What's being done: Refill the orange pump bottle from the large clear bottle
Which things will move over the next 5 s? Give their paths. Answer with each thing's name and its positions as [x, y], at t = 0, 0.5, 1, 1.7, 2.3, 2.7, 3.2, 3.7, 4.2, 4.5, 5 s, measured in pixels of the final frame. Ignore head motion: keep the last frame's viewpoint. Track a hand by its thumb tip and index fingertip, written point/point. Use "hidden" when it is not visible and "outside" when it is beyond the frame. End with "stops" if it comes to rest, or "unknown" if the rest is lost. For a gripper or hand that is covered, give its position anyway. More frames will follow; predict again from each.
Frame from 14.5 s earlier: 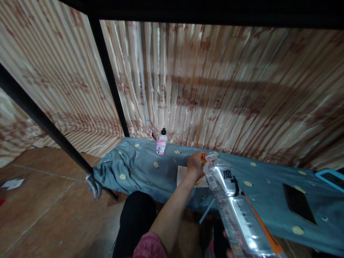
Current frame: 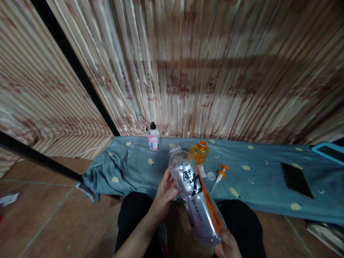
large clear bottle with silver and orange label: [195, 195] [174, 189] [155, 162] [152, 159] stops
orange translucent pump bottle: [198, 154] [198, 154] [198, 154] [198, 154] [199, 154] [203, 154] [204, 158] [209, 164] [206, 158] [202, 160] [212, 152]
white paper tissue: [199, 172] [199, 172] [199, 172] [199, 172] [188, 174] [187, 173] [186, 158] [206, 148] [198, 155] [196, 162] [193, 174]
left hand: [175, 190]/[178, 165] [168, 184]/[163, 166] [162, 166]/[147, 148] [155, 173]/[133, 158] [179, 152]/[179, 148] [181, 165]/[181, 161] [178, 152]/[180, 153] [210, 158]/[202, 142] [197, 153]/[197, 151] unknown
right hand: [224, 230]/[210, 216] [195, 227]/[185, 196] [195, 209]/[190, 191] [205, 190]/[211, 175] [188, 163]/[204, 151] [191, 163]/[202, 153] [191, 166]/[201, 155] [194, 169]/[200, 161] [193, 170]/[201, 159] [190, 169]/[200, 158] [199, 160]/[209, 150]

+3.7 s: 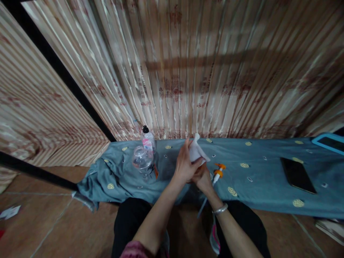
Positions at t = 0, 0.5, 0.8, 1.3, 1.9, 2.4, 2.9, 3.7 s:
large clear bottle with silver and orange label: [144, 163] [144, 163] [144, 163] [144, 163] [144, 163] [144, 163] [144, 163] [143, 180]
orange translucent pump bottle: [198, 166] [195, 160] [192, 162] [199, 153] [199, 156] [182, 157] [181, 159] [179, 162]
white paper tissue: [197, 150] [190, 157] [188, 165] [186, 177] [178, 170] [172, 173] [170, 176] [170, 176]
left hand: [203, 159]/[194, 143] [190, 155]/[191, 153] unknown
right hand: [188, 171]/[195, 162] [188, 172]/[195, 161] [185, 171]/[194, 159] [192, 162]/[202, 151] [193, 164]/[203, 154] [175, 161]/[190, 153] [173, 165]/[195, 153] [178, 223]/[185, 199]

